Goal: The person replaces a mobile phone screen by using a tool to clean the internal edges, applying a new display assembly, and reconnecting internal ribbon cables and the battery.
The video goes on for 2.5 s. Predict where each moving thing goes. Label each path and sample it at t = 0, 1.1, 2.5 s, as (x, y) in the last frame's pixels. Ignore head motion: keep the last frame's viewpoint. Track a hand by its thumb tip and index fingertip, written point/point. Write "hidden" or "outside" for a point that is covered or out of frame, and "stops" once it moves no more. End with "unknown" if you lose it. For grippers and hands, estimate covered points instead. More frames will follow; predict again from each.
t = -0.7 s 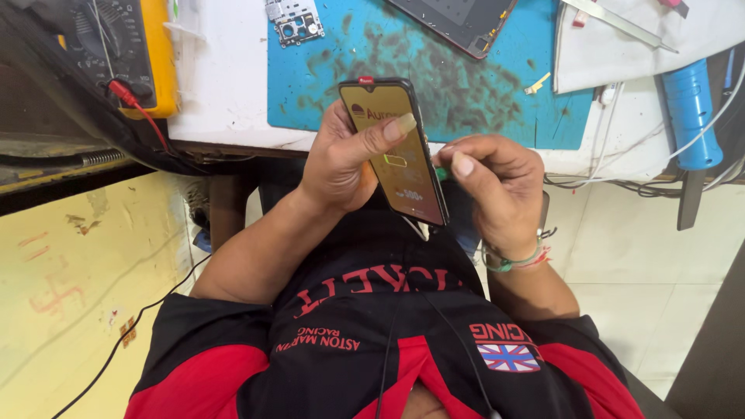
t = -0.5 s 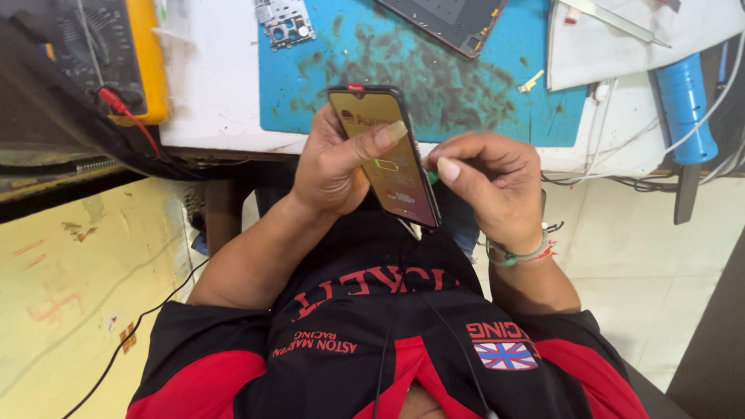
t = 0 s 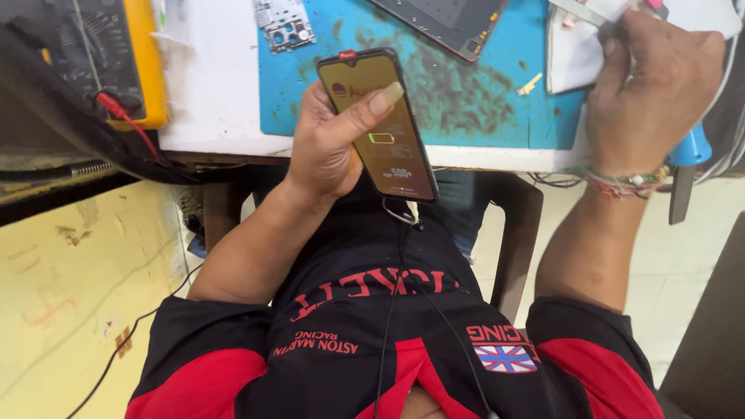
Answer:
metal tweezers: (600, 21) (467, 132) (462, 137)
left hand: (383, 98)/(384, 79) (382, 108)/(388, 96) (383, 108)/(393, 92)
right hand: (620, 64)/(624, 35) (461, 141)/(452, 123) (447, 144)/(444, 130)

